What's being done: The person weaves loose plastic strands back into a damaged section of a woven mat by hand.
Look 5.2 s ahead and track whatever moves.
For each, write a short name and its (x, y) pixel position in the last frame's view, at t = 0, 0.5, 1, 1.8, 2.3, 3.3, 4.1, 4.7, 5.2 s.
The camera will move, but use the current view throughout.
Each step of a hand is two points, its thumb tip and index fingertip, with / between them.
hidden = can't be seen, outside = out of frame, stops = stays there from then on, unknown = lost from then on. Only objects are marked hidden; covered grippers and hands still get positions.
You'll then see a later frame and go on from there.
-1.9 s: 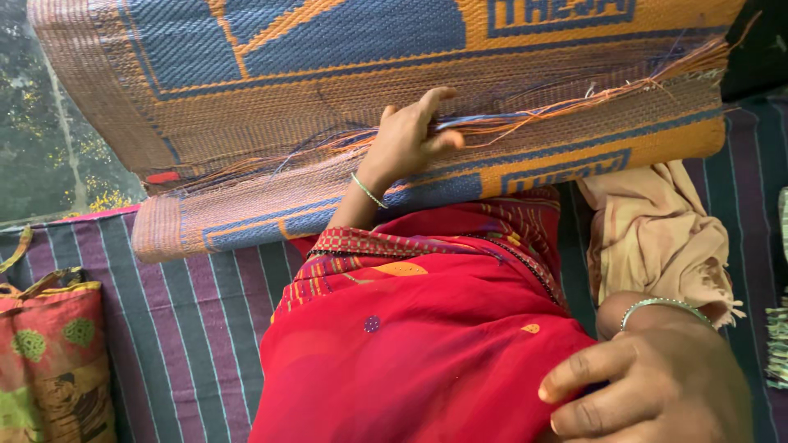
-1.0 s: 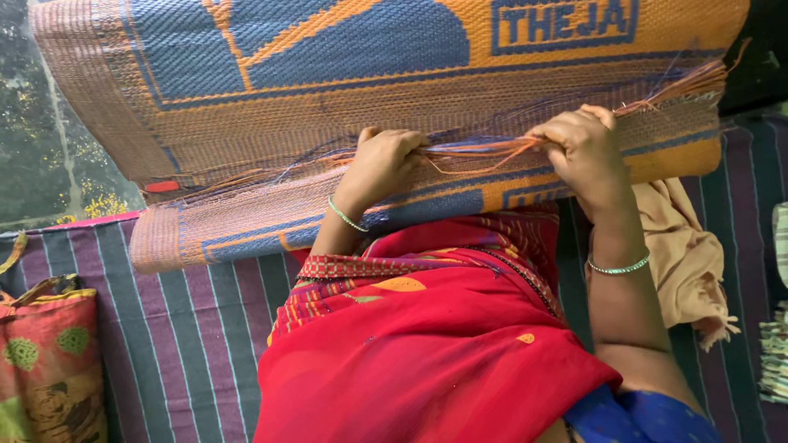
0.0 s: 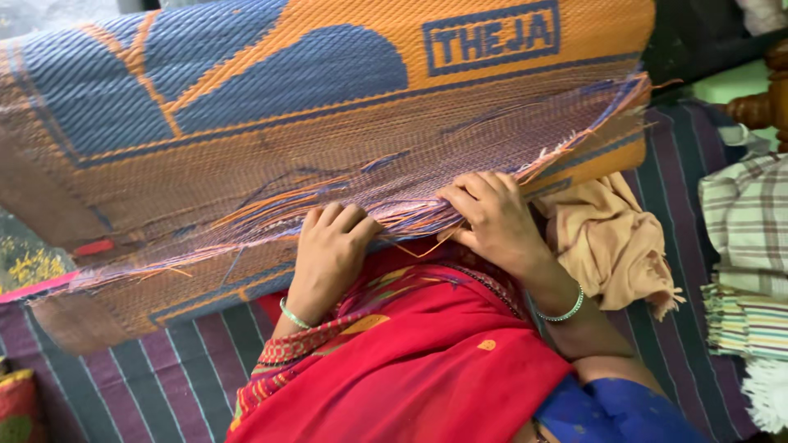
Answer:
orange and blue woven mat: (351, 154) (352, 155) (355, 155) (356, 156) (353, 159) (333, 158) (359, 151) (360, 149) (357, 145)
left hand: (369, 235)/(377, 228) (369, 244)/(380, 234) (379, 248)/(396, 233) (372, 238)/(398, 219) (359, 237)/(398, 204) (348, 253)/(315, 195) (313, 271)/(317, 258) (324, 303)/(339, 287) (322, 331)/(335, 315)
right hand: (445, 235)/(441, 192) (538, 149)/(516, 133) (512, 164)/(505, 153) (506, 173)/(502, 166) (494, 95)/(495, 90) (535, 103)/(533, 99) (588, 157)/(578, 151) (660, 122)/(675, 74) (662, 132)/(637, 114)

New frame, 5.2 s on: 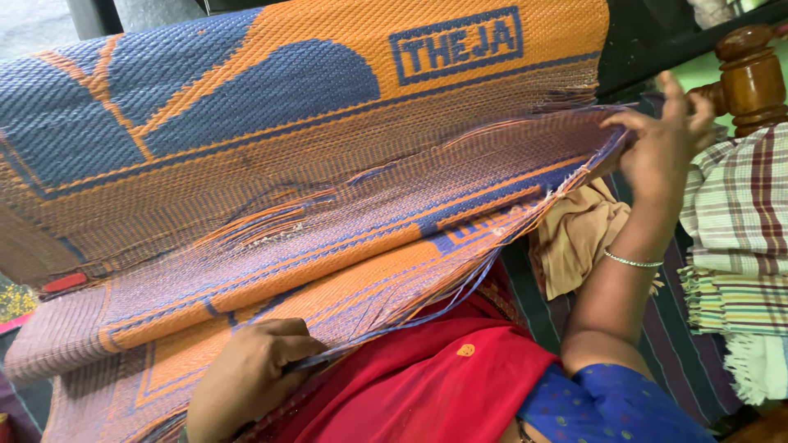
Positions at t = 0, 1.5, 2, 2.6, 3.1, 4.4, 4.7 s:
orange and blue woven mat: (335, 176) (310, 180) (318, 177) stops
left hand: (310, 372)/(321, 355) (264, 279)/(255, 268) (211, 269)/(181, 245) (390, 224)/(362, 184) (317, 244)/(305, 231) (329, 226)/(318, 222) (328, 222)/(315, 219)
right hand: (628, 147)/(604, 132) (446, 224)/(423, 208) (433, 196)/(420, 187) (435, 194)/(419, 185) (410, 207)/(396, 195) (394, 239)/(360, 164) (401, 248)/(381, 238)

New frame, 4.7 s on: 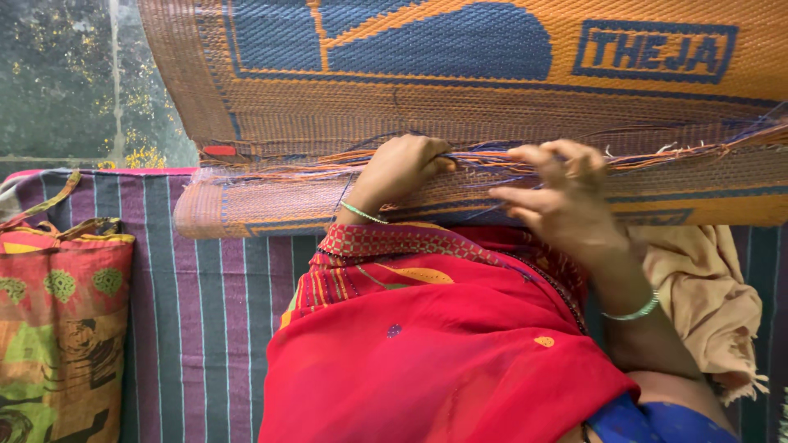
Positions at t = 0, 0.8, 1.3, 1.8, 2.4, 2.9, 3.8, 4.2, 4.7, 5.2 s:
orange and blue woven mat: (462, 119) (462, 114) (467, 115) (477, 109) (465, 112) (466, 114) (485, 117) (471, 123) (473, 118) (465, 117)
left hand: (454, 167)/(440, 161) (445, 166)/(428, 165) (435, 169)/(435, 161) (454, 191)/(428, 104) (436, 164)/(426, 150) (435, 167)/(426, 153) (494, 294)/(511, 196) (490, 259)/(510, 179) (509, 286)/(541, 197) (471, 218)/(463, 197)
right hand: (512, 216)/(500, 198) (456, 191)/(451, 192) (437, 156)/(434, 126) (442, 129)/(447, 111) (535, 167)/(571, 84) (521, 179)/(518, 167) (544, 252)/(529, 242) (543, 232)/(528, 223) (544, 236)/(537, 229) (537, 213)/(517, 186)

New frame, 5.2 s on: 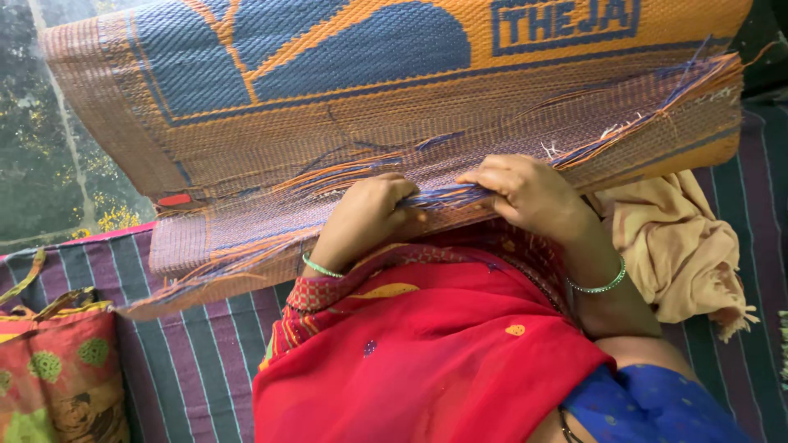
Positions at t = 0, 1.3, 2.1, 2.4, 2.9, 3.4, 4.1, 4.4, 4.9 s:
orange and blue woven mat: (396, 123) (392, 124) (385, 125) (387, 126) (380, 131) (376, 133) (374, 127) (366, 125) (383, 118)
left hand: (424, 219)/(413, 200) (388, 185)/(391, 174) (381, 197)/(369, 195) (384, 207)/(370, 197) (387, 226)/(389, 225) (383, 230)/(384, 220) (358, 144)/(362, 148) (334, 148)/(325, 140) (369, 148)/(367, 147)
right hand: (487, 201)/(461, 178) (455, 190)/(432, 176) (400, 215)/(386, 169) (404, 201)/(377, 186) (409, 214)/(387, 207) (434, 185)/(430, 152) (394, 239)/(380, 236) (324, 215)/(310, 202) (375, 193)/(366, 201)

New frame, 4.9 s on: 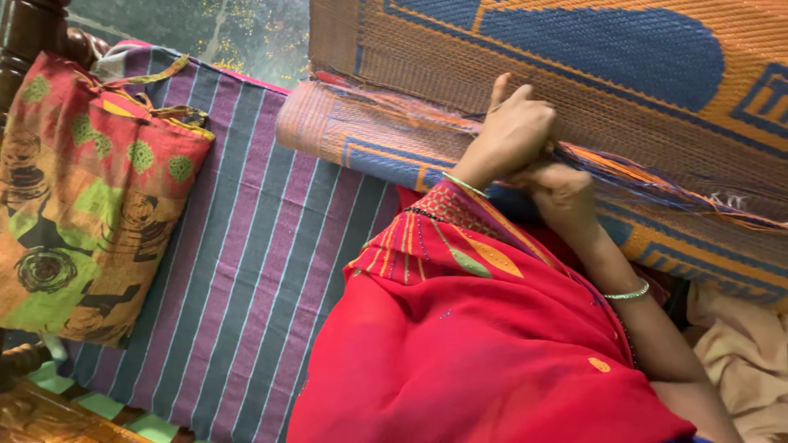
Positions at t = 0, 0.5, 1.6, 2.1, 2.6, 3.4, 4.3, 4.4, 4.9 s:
orange and blue woven mat: (585, 117) (586, 116) (589, 117) (594, 121) (598, 119) stops
blue plastic strand used as a needle: hidden hidden (513, 121) hidden hidden hidden (581, 154) (586, 152) (619, 123)
left hand: (545, 137)/(542, 136) (537, 150)/(536, 150) (532, 175)/(532, 151) (547, 164)/(561, 129) (532, 160)/(564, 127) (524, 161)/(559, 122) (519, 170)/(546, 115) (520, 171)/(543, 115) (524, 176)/(548, 127)
right hand: (528, 181)/(514, 184) (629, 155)/(638, 137) (595, 177)/(582, 162) (590, 180)/(582, 162) (574, 181)/(574, 155) (569, 173)/(571, 158) (568, 174)/(573, 163) (582, 169)/(586, 160) (613, 146)/(614, 136)

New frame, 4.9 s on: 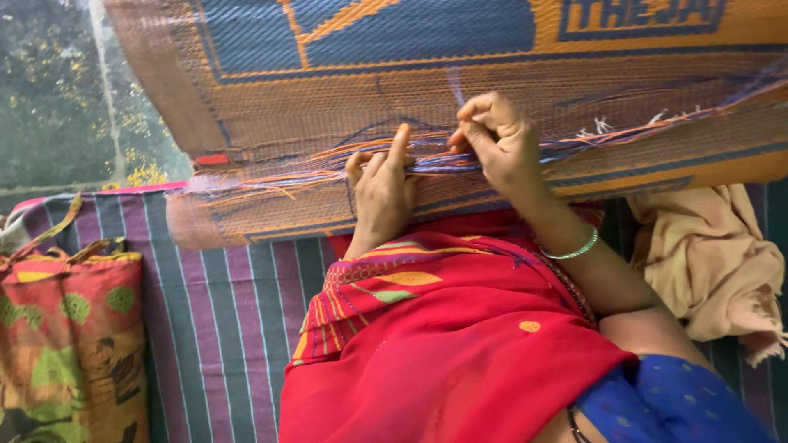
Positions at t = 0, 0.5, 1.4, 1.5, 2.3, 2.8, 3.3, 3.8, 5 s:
blue plastic strand used as a needle: (459, 98) (438, 140) (458, 126) (488, 86) (579, 69) (624, 69) (561, 32) (520, 34) (529, 131)
left hand: (412, 173)/(401, 126) (420, 170)/(411, 120) (428, 160)/(420, 164) (426, 160)/(419, 161) (439, 163)/(431, 150) (551, 173)/(508, 158) (550, 160)/(523, 150) (534, 169)/(530, 146) (516, 157)/(518, 124)
right hand: (464, 121)/(460, 111) (444, 188)/(435, 149) (459, 138)/(450, 137) (504, 85)/(479, 89) (587, 114)/(571, 85) (622, 113)/(616, 87) (564, 71)/(553, 46) (526, 70)/(515, 20) (542, 145)/(530, 144)

